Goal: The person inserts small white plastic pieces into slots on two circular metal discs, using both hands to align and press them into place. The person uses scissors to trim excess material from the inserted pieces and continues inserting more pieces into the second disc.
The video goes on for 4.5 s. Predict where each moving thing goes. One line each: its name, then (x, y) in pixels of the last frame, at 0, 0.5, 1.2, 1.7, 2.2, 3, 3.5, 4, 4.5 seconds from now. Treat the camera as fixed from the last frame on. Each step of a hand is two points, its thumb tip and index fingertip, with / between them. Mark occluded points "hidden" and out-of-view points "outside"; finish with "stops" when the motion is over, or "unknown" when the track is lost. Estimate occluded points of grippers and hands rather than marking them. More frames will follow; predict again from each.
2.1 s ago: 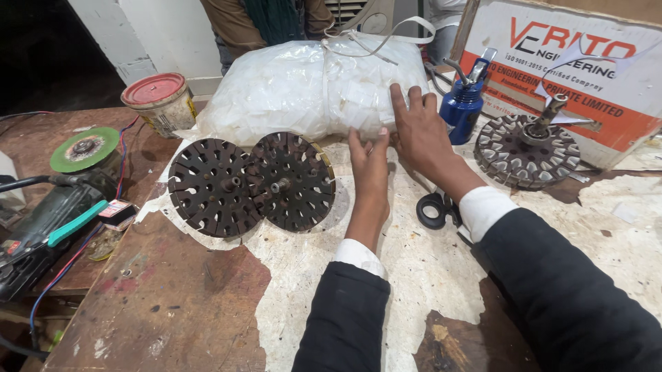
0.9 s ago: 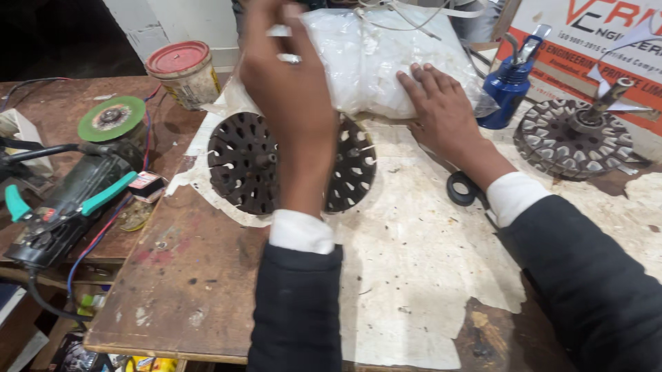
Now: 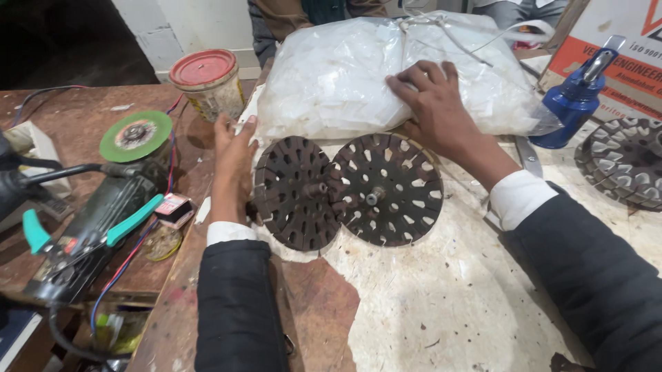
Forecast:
clear bag of white plastic pieces: (398, 77) (395, 73) (391, 77) (394, 84) (398, 87) (408, 77) (396, 82) (413, 99) (413, 99)
dark slotted metal disc: (388, 189) (388, 189) (388, 189) (388, 189) (388, 189) (388, 189) (388, 189) (388, 189) (400, 205)
small white plastic piece: (240, 125) (251, 136) hidden hidden hidden (308, 49) (536, 182) (442, 141) (444, 143)
left hand: (258, 96)/(221, 90) (273, 114)/(277, 110) (281, 134)/(299, 128) (298, 140)/(301, 127) (295, 143)/(296, 145) (313, 50)/(330, 36) (543, 187)/(536, 175) (446, 146)/(436, 145) (443, 142)/(432, 148)
right hand: (394, 124)/(378, 70) (408, 118)/(381, 73) (416, 123)/(399, 77) (380, 126)/(359, 82) (400, 145)/(348, 95) (377, 118)/(374, 107) (411, 120)/(403, 106) (470, 108)/(444, 130) (446, 150)/(437, 141)

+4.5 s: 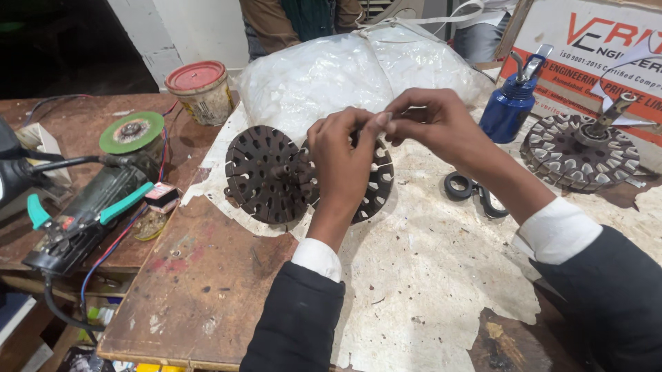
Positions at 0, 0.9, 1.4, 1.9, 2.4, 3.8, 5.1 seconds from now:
dark slotted metal disc: (352, 176) (380, 163) (385, 168) stops
small white plastic piece: (387, 120) (417, 103) (387, 127) (385, 119) (383, 114) (393, 129) (388, 132)
left hand: (382, 117)/(377, 125) (364, 114)/(356, 124) (377, 119)/(377, 121) (383, 124)/(377, 126) (379, 122)/(374, 111) (384, 138)/(385, 135) (379, 140)/(383, 136)
right hand: (389, 127)/(382, 120) (423, 105)/(419, 105) (394, 127)/(392, 119) (396, 132)/(394, 123) (396, 128)/(392, 118) (403, 132)/(401, 133) (399, 148)/(397, 137)

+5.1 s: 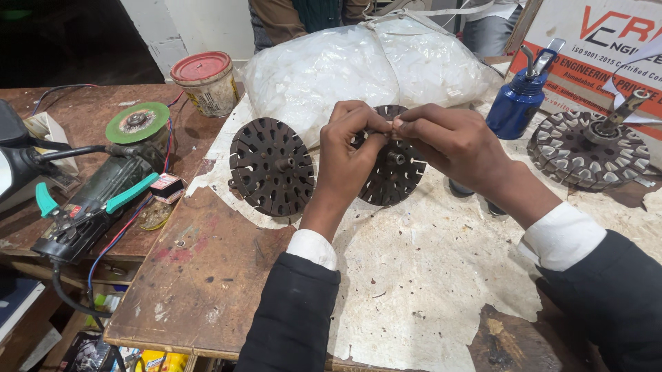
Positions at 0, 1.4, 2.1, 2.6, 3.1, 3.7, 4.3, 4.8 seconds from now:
dark slotted metal disc: (389, 158) (399, 165) stops
left hand: (384, 133)/(388, 129) (373, 127)/(379, 124) (379, 120)/(386, 119) (418, 140)/(395, 122) (409, 134)/(394, 133) (393, 119)/(389, 131) (367, 107)/(384, 137) (372, 109)/(392, 129)
right hand: (404, 141)/(402, 129) (397, 135)/(398, 131) (397, 141)/(408, 120) (402, 153)/(414, 111) (397, 160)/(389, 116) (392, 162)/(386, 119) (405, 139)/(391, 116) (407, 140)/(393, 116)

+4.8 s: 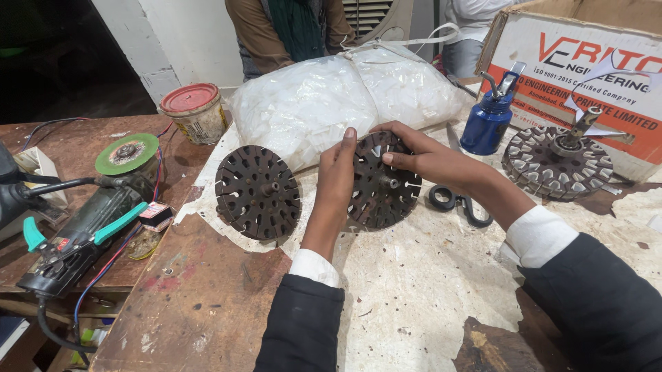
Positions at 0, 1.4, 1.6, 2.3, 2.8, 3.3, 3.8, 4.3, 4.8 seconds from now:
dark slotted metal disc: (258, 192) (258, 192) (258, 192) (256, 193) (231, 214) (205, 227) (180, 239) (191, 210) (187, 209)
dark slotted metal disc: (382, 180) (383, 179) (383, 179) (395, 168) stops
small white plastic piece: (376, 151) (377, 150) (380, 149) (402, 137) stops
left hand: (349, 130)/(371, 148) (348, 127)/(371, 152) (348, 124)/(374, 147) (320, 154)/(296, 135) (274, 155)/(255, 152) (238, 138)/(236, 154) (137, 155)/(169, 175) (192, 132)/(193, 150) (284, 148)/(244, 137)
right hand: (384, 158)/(370, 136) (385, 162)/(371, 138) (387, 166)/(371, 137) (415, 107)/(387, 132) (408, 114)/(386, 134) (407, 116)/(388, 133) (400, 121)/(389, 137) (398, 124)/(392, 142) (396, 124)/(391, 142)

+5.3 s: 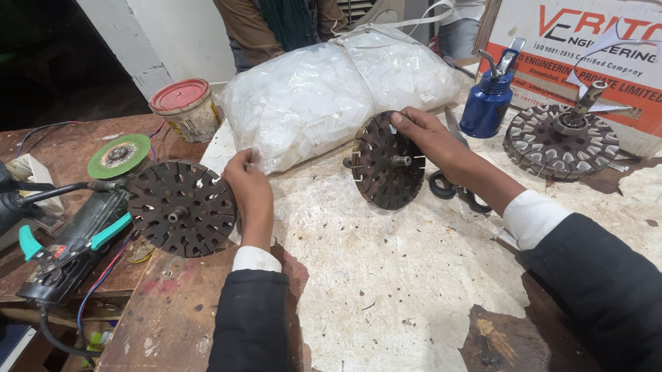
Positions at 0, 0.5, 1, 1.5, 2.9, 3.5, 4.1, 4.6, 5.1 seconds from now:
small white plastic piece: hidden (252, 158) (257, 143) (254, 153) (352, 131) (365, 134) (377, 115) (368, 121) (367, 122)
left hand: (249, 158)/(251, 143) (261, 142)/(255, 129) (263, 145)/(263, 129) (263, 145)/(262, 143) (357, 129)/(355, 124) (362, 127)/(357, 119) (375, 126)/(371, 120) (361, 124)/(362, 120) (353, 125)/(357, 123)
right hand: (390, 111)/(385, 130) (393, 110)/(385, 126) (394, 109)/(385, 126) (396, 108)/(385, 125) (396, 112)/(392, 115) (384, 129)/(377, 124) (388, 121)/(384, 115) (377, 125)/(369, 117) (374, 130)/(376, 112)

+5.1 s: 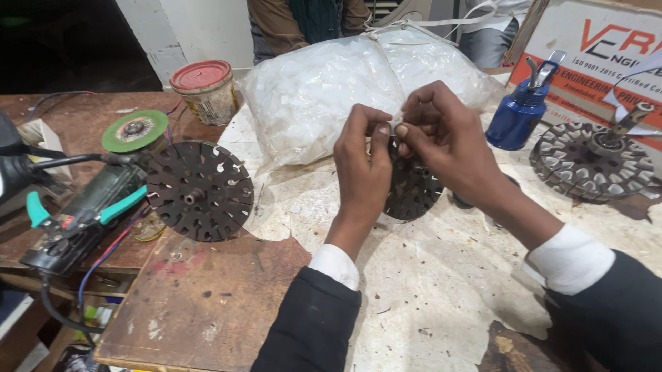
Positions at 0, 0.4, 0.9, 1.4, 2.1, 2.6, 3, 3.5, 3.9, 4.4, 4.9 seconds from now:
small white plastic piece: (395, 123) (396, 125) (397, 123) (412, 132) (409, 133) (404, 139) (399, 143) stops
left hand: (380, 125)/(385, 122) (384, 123)/(386, 119) (390, 126)/(394, 127) (389, 126)/(397, 133) (386, 128)/(403, 138) (385, 128)/(402, 139) (416, 147)/(394, 141) (411, 149)/(395, 144) (366, 128)/(386, 141) stops
right hand: (401, 131)/(405, 114) (401, 143)/(399, 112) (407, 143)/(403, 123) (419, 133)/(416, 121) (416, 136)/(415, 125) (410, 138)/(412, 128) (401, 184)/(390, 110) (399, 186)/(391, 116) (400, 152)/(391, 120) (403, 136)/(394, 124) (409, 138)/(395, 124)

